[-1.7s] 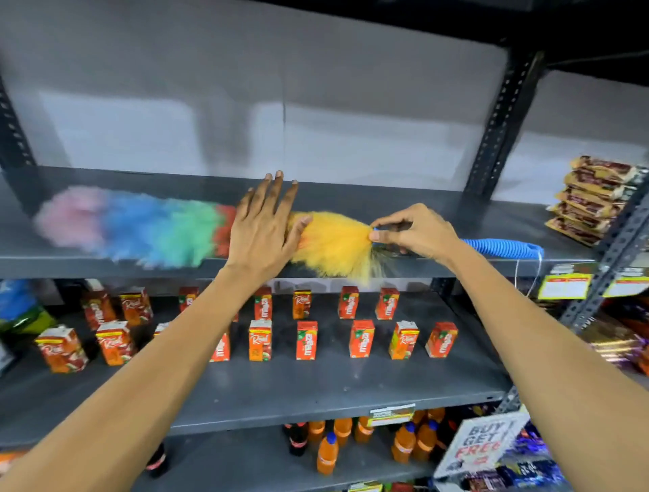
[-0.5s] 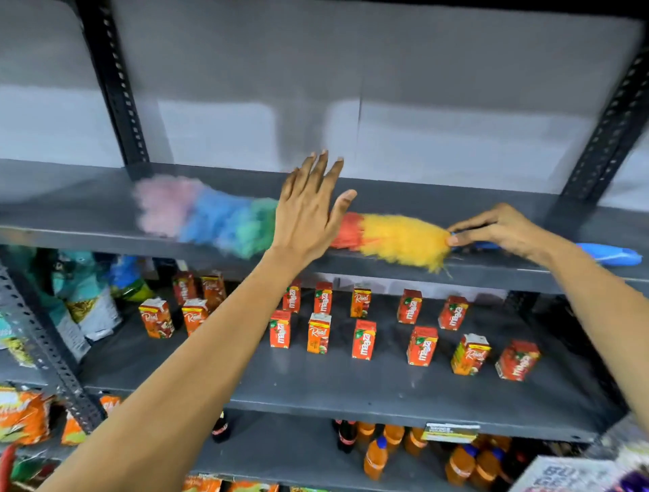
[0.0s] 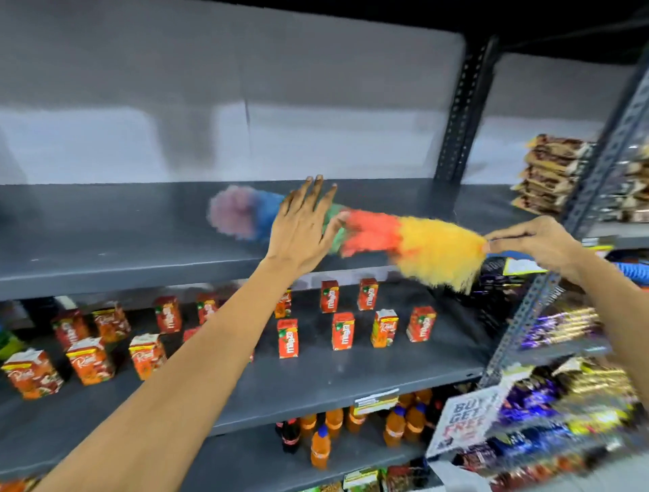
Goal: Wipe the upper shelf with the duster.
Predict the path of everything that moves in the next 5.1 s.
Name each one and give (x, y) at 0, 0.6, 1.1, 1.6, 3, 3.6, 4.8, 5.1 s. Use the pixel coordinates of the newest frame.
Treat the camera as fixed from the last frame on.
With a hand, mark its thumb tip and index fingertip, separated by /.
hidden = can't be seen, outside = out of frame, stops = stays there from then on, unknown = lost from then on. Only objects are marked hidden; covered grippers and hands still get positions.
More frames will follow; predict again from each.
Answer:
multicolored feather duster with blue handle: (431, 250) (428, 261) (269, 233) (236, 227) (85, 215) (305, 218) outside outside
left hand: (346, 214)/(330, 186) (339, 217)/(325, 186) (246, 200)/(230, 172) (216, 192)/(203, 172) (154, 183)/(137, 157) (287, 194)/(273, 174) (483, 421)/(466, 405) (509, 469)/(501, 443)
right hand: (484, 252)/(480, 245) (471, 268)/(473, 260) (299, 220)/(303, 213) (256, 219)/(264, 209) (174, 197)/(187, 197) (327, 218)/(334, 209) outside outside

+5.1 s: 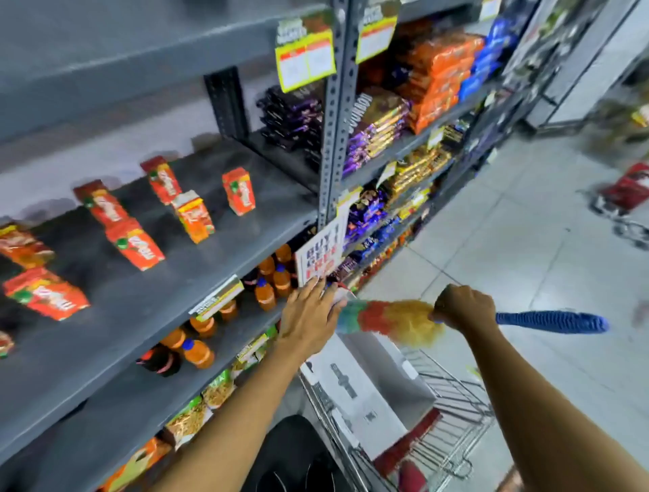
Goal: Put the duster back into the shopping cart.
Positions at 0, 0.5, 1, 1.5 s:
multicolored feather duster with blue handle: (411, 322) (396, 369) (390, 389) (393, 400)
left hand: (341, 298)/(334, 277) (361, 352)/(357, 338) (374, 364)/(362, 364) (364, 382)/(361, 368)
right hand: (433, 316)/(445, 304) (409, 378)/(408, 387) (392, 413)/(394, 407) (398, 428)/(401, 420)

